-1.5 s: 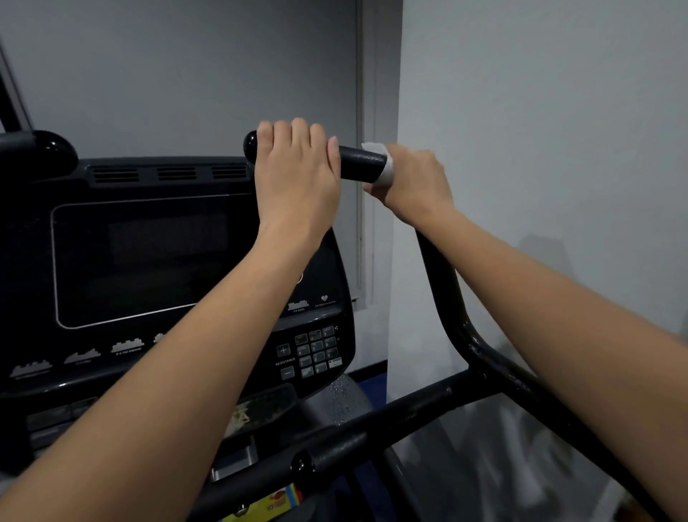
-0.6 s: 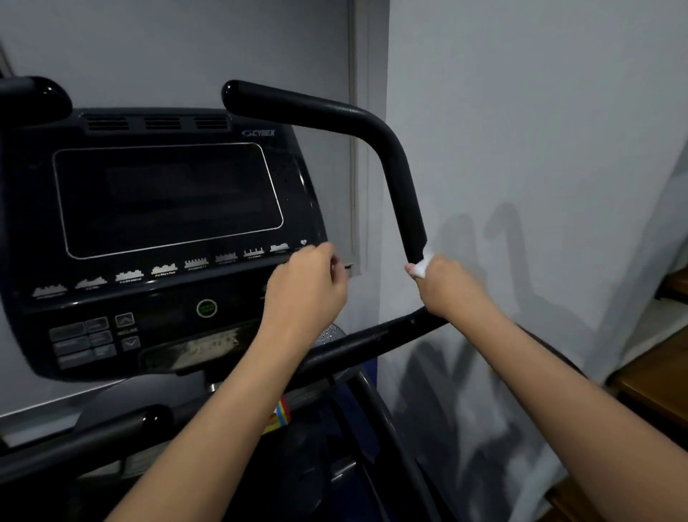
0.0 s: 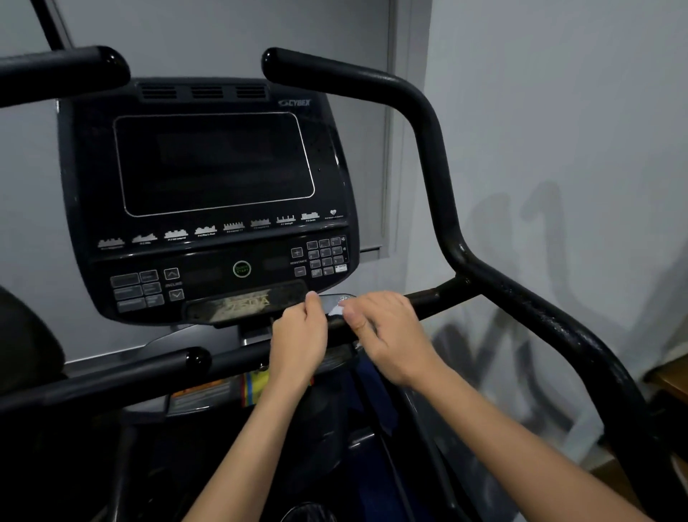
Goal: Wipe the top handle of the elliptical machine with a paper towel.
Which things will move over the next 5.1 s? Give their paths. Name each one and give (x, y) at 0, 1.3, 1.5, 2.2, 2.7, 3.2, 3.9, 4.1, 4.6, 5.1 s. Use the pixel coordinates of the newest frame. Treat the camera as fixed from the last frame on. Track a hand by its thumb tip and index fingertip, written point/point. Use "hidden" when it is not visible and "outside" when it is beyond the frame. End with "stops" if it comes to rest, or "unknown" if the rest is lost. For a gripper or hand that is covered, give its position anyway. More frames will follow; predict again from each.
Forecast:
white paper towel: (338, 310) (363, 315) (367, 316) (329, 314) (320, 305) (323, 312) (360, 305) (353, 320) (377, 312) (492, 177)
left hand: (311, 289)/(325, 325) (302, 308)/(310, 328) (306, 307)/(309, 333) (305, 305)/(311, 329) (302, 307)/(310, 323) (305, 305)/(311, 327) (299, 312)/(309, 323) (297, 312)/(304, 326) (304, 311)/(311, 330) (391, 212)/(385, 229)
right hand: (346, 308)/(340, 312) (346, 303)/(348, 323) (376, 300)/(373, 317) (341, 306)/(345, 324) (330, 303)/(334, 327) (334, 313)/(330, 321) (377, 297)/(376, 320) (370, 305)/(363, 314) (387, 291)/(387, 313) (523, 165)/(499, 193)

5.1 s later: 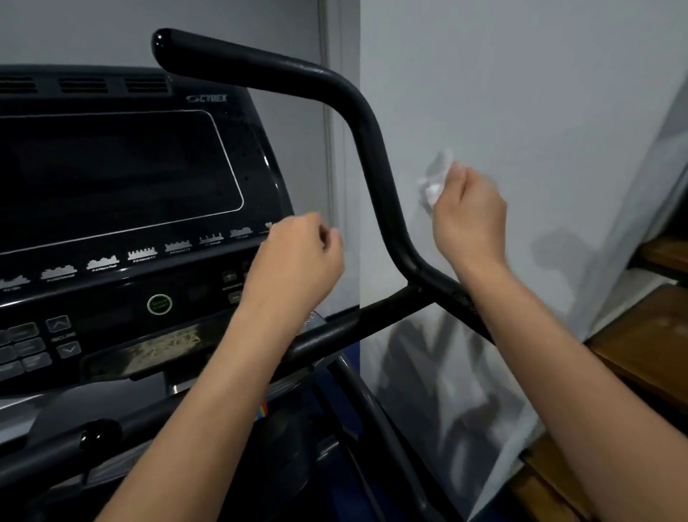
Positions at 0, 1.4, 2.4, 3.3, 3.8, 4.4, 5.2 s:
white paper towel: (436, 180) (422, 276) (481, 309) (477, 302) (394, 234) (480, 307) (445, 283)
left hand: (332, 225)/(328, 243) (367, 150)/(393, 189) (369, 152)/(398, 191) (370, 152)/(399, 192) (371, 152)/(398, 193) (370, 153)/(399, 195) (375, 148)/(385, 173)
right hand: (467, 165)/(445, 196) (432, 286)/(441, 289) (476, 323)/(505, 333) (471, 315)/(495, 337) (386, 247)/(403, 247) (467, 315)/(495, 325) (439, 291)/(457, 305)

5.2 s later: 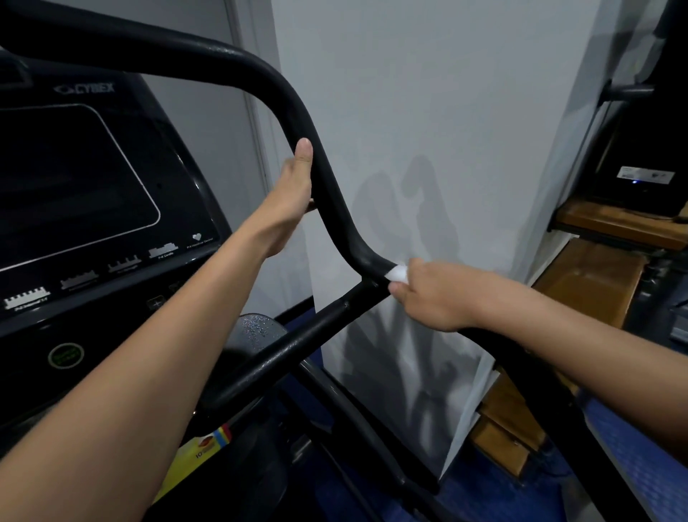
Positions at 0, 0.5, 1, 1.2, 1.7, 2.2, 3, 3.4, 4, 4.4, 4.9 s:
white paper towel: (399, 274) (320, 177) (391, 277) (336, 227) (359, 265) (327, 202) (353, 251) (409, 281) (416, 279) (472, 323) (478, 317)
left hand: (308, 138)/(322, 163) (313, 134)/(305, 143) (315, 137)/(311, 146) (317, 137)/(311, 150) (314, 140)/(309, 154) (316, 138)/(309, 159) (317, 137)/(312, 152) (351, 215)/(307, 174) (375, 249)/(372, 243) (387, 254)/(372, 275) (394, 259)/(389, 310)
right hand: (394, 284)/(414, 295) (316, 191)/(319, 201) (372, 292)/(406, 301) (315, 250)/(343, 228) (355, 297)/(378, 277) (308, 246)/(326, 204) (332, 275)/(360, 267) (409, 303)/(410, 276) (410, 288)/(425, 296) (449, 306)/(462, 342) (454, 320)/(485, 341)

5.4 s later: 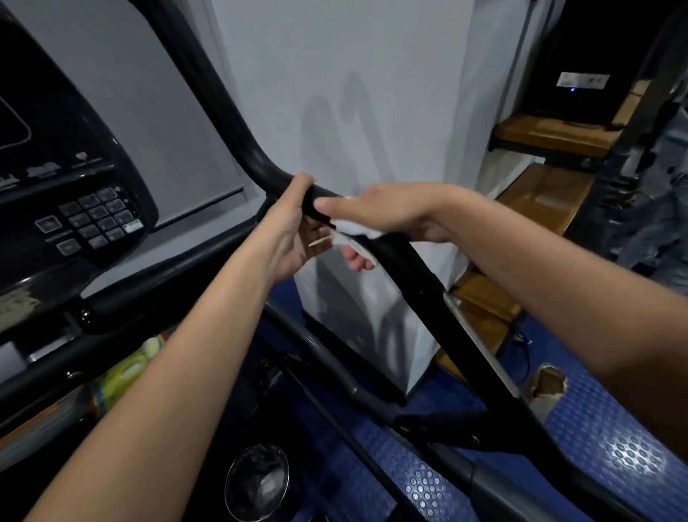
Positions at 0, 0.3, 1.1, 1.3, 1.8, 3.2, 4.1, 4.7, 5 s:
white paper towel: (354, 234) (378, 230) (345, 209) (382, 244) (329, 204) (356, 231) (462, 315) (434, 323) (506, 414)
left hand: (320, 183)/(332, 204) (324, 184)/(326, 192) (312, 175)/(340, 202) (322, 184)/(333, 200) (317, 176)/(336, 202) (323, 177)/(341, 205) (358, 198)/(383, 231) (358, 197)/(388, 229) (365, 202)/(393, 230)
right hand: (316, 202)/(336, 239) (340, 234)/(377, 251) (311, 242)/(334, 243) (349, 261)/(379, 242) (308, 240)/(319, 235) (318, 248)/(327, 248) (444, 326)/(445, 320) (443, 277)/(433, 309) (504, 366)/(502, 400)

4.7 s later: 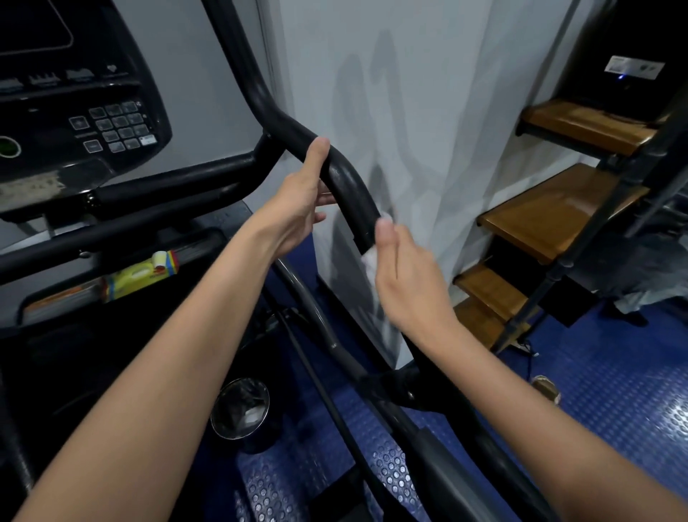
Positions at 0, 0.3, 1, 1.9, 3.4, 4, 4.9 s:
white paper towel: (371, 264) (419, 360) (428, 361) (389, 286) (409, 301) (413, 317) (436, 363)
left hand: (327, 137)/(352, 173) (333, 142)/(355, 174) (373, 179)/(364, 179) (377, 167)/(359, 168) (378, 160)/(356, 169) (375, 162)/(353, 176) (380, 202)/(364, 209)
right hand: (383, 221)/(378, 254) (426, 316)/(422, 351) (441, 305)/(412, 363) (409, 223)/(375, 276) (409, 313)/(393, 291) (398, 338)/(424, 294) (451, 333)/(427, 368)

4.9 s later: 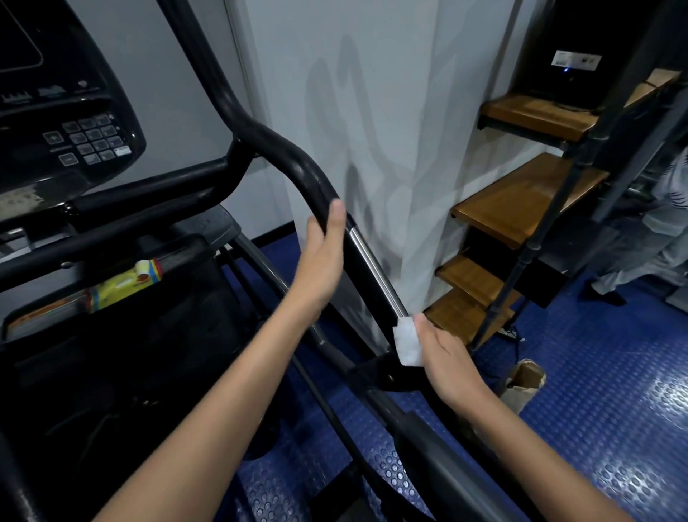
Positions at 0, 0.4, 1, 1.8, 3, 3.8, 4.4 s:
white paper towel: (407, 341) (359, 244) (408, 342) (429, 382) (444, 398) (481, 446) (500, 465)
left hand: (340, 193)/(332, 203) (326, 211)/(359, 236) (375, 234)/(368, 234) (415, 297)/(408, 304) (404, 290)/(387, 277) (438, 339)/(405, 316) (454, 360)/(398, 370)
right hand: (419, 311)/(401, 348) (349, 237)/(342, 257) (419, 306)/(396, 323) (444, 352)/(438, 388) (418, 404)/(438, 389) (455, 442)/(486, 440) (471, 476)/(505, 477)

